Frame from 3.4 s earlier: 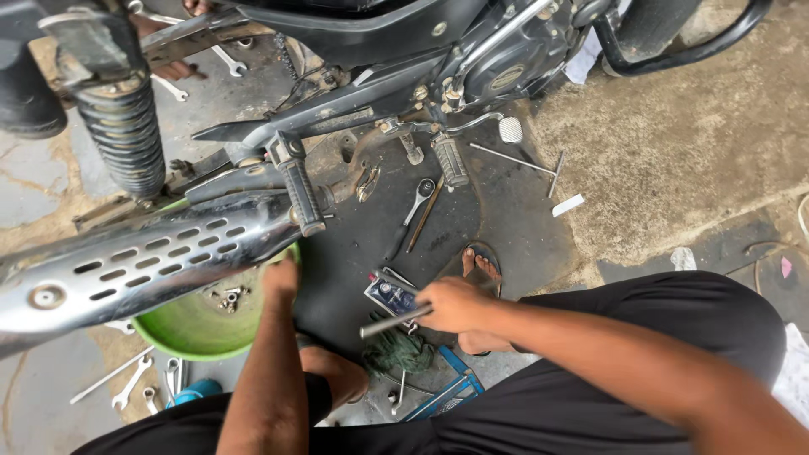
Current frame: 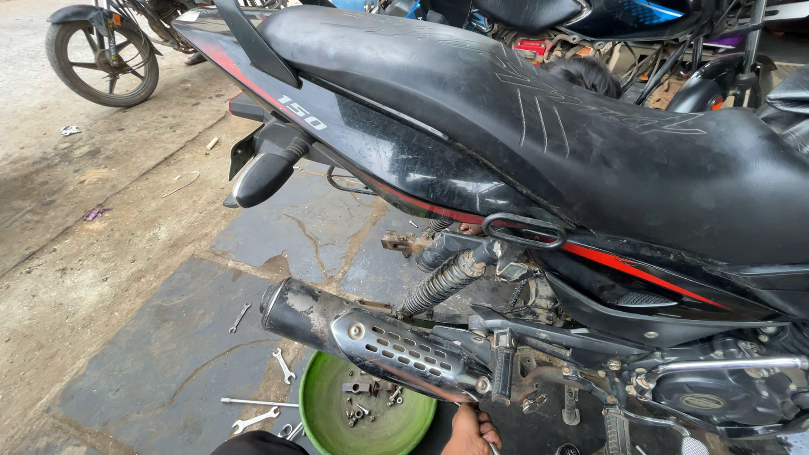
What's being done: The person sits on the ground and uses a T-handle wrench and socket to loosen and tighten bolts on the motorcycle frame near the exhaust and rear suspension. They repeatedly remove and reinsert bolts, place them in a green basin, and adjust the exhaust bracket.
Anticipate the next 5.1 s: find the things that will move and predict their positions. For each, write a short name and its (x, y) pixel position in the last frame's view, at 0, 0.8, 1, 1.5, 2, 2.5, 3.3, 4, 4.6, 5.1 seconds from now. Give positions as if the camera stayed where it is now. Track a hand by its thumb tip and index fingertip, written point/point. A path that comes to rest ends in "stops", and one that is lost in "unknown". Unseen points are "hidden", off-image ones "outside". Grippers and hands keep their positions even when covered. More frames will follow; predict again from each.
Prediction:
steel T-handle wrench: (493, 447) outside outside outside outside outside outside outside outside outside
small chrome socket: hidden hidden hidden (476, 430) (483, 440) (475, 434) (459, 446) outside hidden hidden
left hand: (474, 398)/(476, 411) (482, 410)/(490, 427) (471, 401)/(485, 422) (482, 410)/(483, 429) (486, 421)/(487, 440) (481, 416)/(479, 433) (474, 440)/outside (536, 454)/outside (560, 439)/(549, 454) (624, 425)/(603, 434)

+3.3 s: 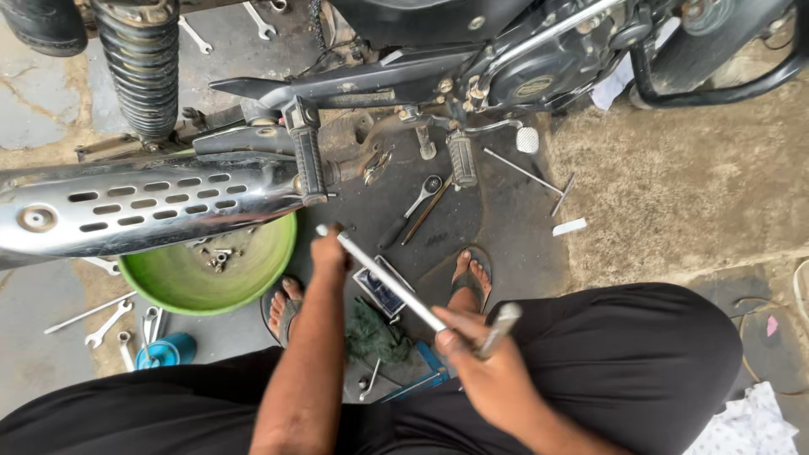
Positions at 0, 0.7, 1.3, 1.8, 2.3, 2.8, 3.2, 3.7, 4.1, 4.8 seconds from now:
steel T-handle wrench: (411, 301) (452, 291) (454, 299) (482, 273) (479, 207) (498, 203) (490, 196) (485, 200) (497, 210) (497, 213)
small chrome socket: (324, 230) (382, 226) hidden hidden (433, 71) (447, 80) (440, 81) (439, 76) (425, 147) (439, 125)
left hand: (334, 219)/(341, 230) (388, 207)/(389, 218) (397, 188)/(389, 209) (453, 142)/(435, 163) (456, 63)/(454, 83) (445, 74)/(474, 98) (423, 81)/(445, 99) (430, 85)/(449, 102) (400, 83)/(428, 104) (404, 118)/(419, 118)
right hand: (445, 340)/(437, 317) (481, 325)/(469, 304) (479, 344)/(481, 311) (488, 310)/(495, 275) (478, 242)/(487, 210) (508, 250)/(515, 221) (495, 236)/(503, 210) (495, 242)/(500, 214) (510, 253)/(515, 223) (516, 258)/(519, 230)

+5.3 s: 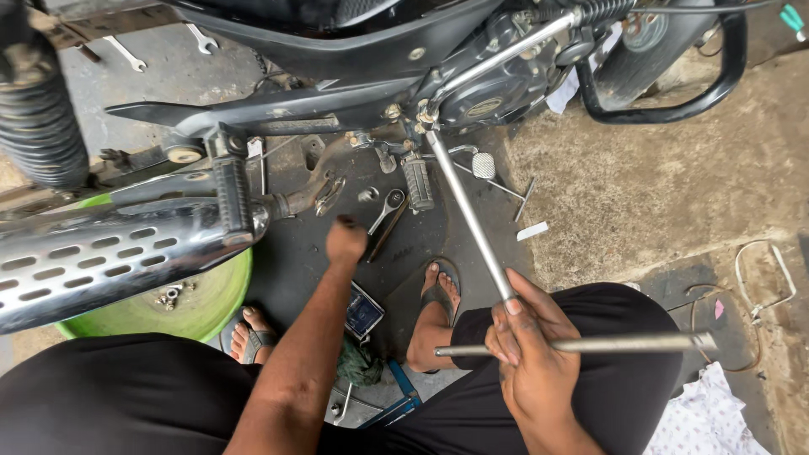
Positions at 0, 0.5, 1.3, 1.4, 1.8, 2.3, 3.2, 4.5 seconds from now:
steel T-handle wrench: (489, 257) (481, 265) (420, 297) (419, 309) (425, 309) (443, 331) (450, 329) (444, 229)
small chrome socket: (368, 195) (367, 214) (346, 228) (352, 237) (353, 238) (377, 233) (424, 222) (380, 114)
left hand: (361, 218)/(352, 211) (367, 218)/(368, 200) (353, 208)/(353, 222) (356, 213)/(356, 231) (359, 219)/(366, 228) (405, 204)/(407, 223) (403, 241)/(445, 251) (359, 119)/(400, 124)
right hand: (513, 307)/(508, 274) (516, 322)/(513, 285) (451, 348)/(443, 320) (448, 355)/(442, 328) (456, 357)/(448, 330) (452, 383)/(457, 346) (445, 363)/(456, 335) (456, 271)/(460, 240)

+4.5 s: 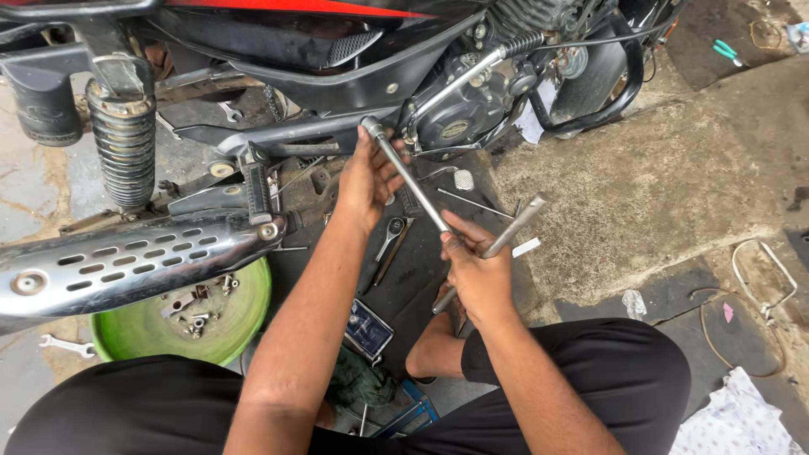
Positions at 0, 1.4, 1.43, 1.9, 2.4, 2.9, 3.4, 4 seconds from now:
steel T-handle wrench: (431, 212) (419, 219) (419, 217) (423, 218) (426, 222) (423, 221) (426, 218) (420, 226)
left hand: (358, 135)/(390, 138) (398, 180)/(409, 180) (399, 185)/(410, 186) (430, 236)/(448, 233) (431, 226)/(439, 237) (429, 221)/(433, 233) (431, 212)/(431, 226) (422, 208)/(424, 221)
right hand: (443, 239)/(443, 217) (426, 250)/(431, 228) (427, 250)/(432, 229) (464, 246)/(414, 263) (468, 287)/(488, 243) (469, 288)/(486, 233) (473, 290)/(489, 238) (443, 295)/(451, 242)

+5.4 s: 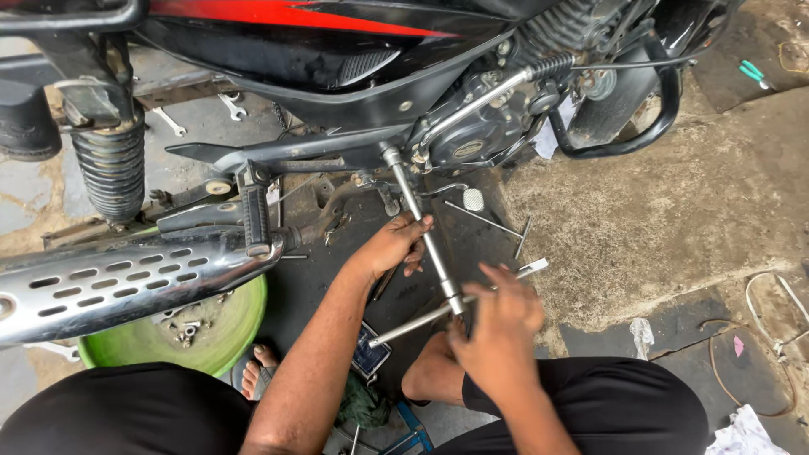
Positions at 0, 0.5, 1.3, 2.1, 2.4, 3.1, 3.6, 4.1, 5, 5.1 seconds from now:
steel T-handle wrench: (431, 248) (437, 257) (381, 306) (360, 318) (362, 316) (348, 337) (351, 326) stops
small chrome socket: (391, 157) (398, 162) (347, 255) (343, 260) (345, 257) (334, 262) stops
left hand: (429, 216)/(433, 231) (433, 227)/(435, 241) (279, 273)/(285, 269) (191, 315)/(179, 329) (208, 312)/(205, 326) (319, 283)/(319, 290) (378, 298)/(372, 295) (272, 275)/(276, 267) (243, 220)/(250, 236) (230, 221)/(240, 240)
right hand: (453, 320)/(472, 287) (464, 291)/(436, 282) (366, 348)/(360, 334) (359, 384)/(353, 381) (362, 378)/(357, 372) (358, 327)/(354, 327) (370, 260)/(366, 253) (504, 219)/(497, 212) (429, 211)/(418, 218) (435, 209)/(425, 217)

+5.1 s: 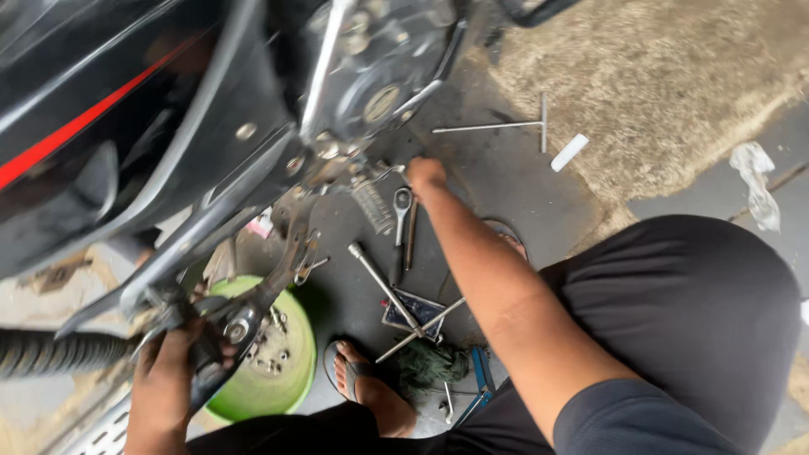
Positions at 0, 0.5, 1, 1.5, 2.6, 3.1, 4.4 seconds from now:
left hand: (187, 323)/(213, 327) (170, 320)/(188, 314) (195, 316)/(209, 312) (219, 300)/(232, 307) (207, 303)/(228, 315) (197, 320)/(215, 317) (207, 312)/(226, 311)
right hand: (410, 155)/(406, 168) (427, 142)/(424, 151) (414, 142)/(415, 125) (359, 155)/(363, 147) (327, 168)/(328, 160) stops

